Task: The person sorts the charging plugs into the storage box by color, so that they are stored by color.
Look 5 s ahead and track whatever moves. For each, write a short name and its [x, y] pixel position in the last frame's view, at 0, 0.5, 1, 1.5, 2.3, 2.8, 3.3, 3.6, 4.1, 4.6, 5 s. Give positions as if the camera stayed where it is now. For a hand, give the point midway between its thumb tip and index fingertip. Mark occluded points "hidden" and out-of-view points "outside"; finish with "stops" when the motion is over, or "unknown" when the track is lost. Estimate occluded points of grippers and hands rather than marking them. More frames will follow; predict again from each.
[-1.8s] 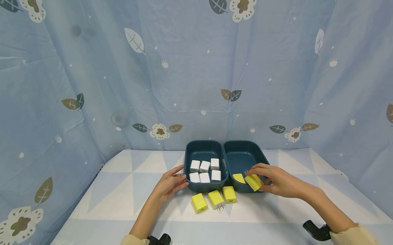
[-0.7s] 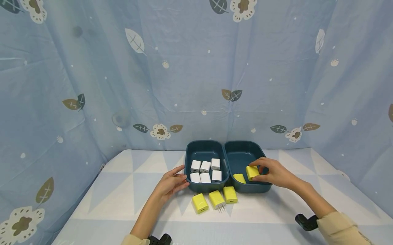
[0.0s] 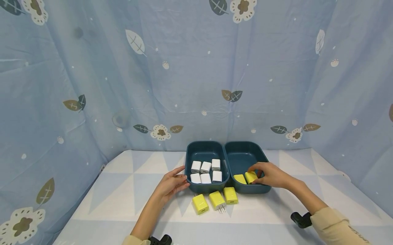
yellow charging plug: [230, 195] [230, 195] [230, 195] [230, 195] [230, 197] [235, 205] [248, 209] [259, 206] [271, 190] [270, 174] [265, 172]
right hand: [248, 178] [246, 175] [236, 184] [228, 202] [228, 198] [233, 207] [245, 212] [257, 209] [269, 193] [269, 175] [263, 173]

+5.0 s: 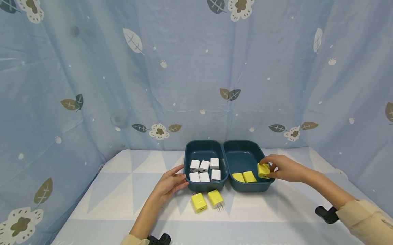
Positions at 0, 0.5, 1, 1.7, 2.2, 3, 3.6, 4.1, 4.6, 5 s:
yellow charging plug: [263, 170] [261, 172] [260, 177] stops
yellow charging plug: [199, 202] [199, 202] [199, 202] [199, 202] [199, 202] [198, 203] [199, 207] [204, 217] [217, 218] [229, 209]
right hand: [261, 171] [259, 173] [259, 175] [238, 175] [210, 197] [194, 206] [197, 209] [201, 221] [214, 223] [226, 215]

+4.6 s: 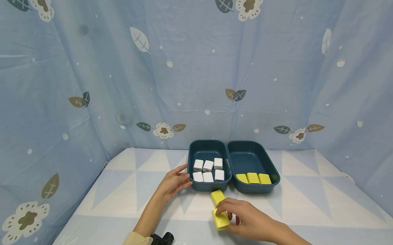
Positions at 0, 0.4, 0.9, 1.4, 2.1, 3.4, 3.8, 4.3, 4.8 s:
yellow charging plug: [221, 218] [233, 210] [247, 196] [253, 180] [248, 166] [237, 166] stops
right hand: [218, 223] [231, 216] [246, 201] [253, 184] [246, 169] [239, 163] [234, 163] [219, 186] [215, 203]

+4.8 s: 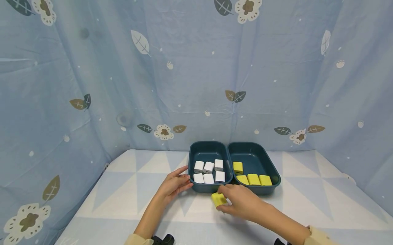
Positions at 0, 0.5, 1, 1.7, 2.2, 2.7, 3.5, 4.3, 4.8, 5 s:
yellow charging plug: [219, 199] [217, 200] [216, 210] [217, 210] [218, 210] [223, 209] [237, 197] [252, 174] [253, 166] [252, 166]
right hand: [216, 204] [216, 205] [216, 211] [212, 213] [214, 212] [218, 213] [234, 203] [251, 179] [251, 169] [250, 168]

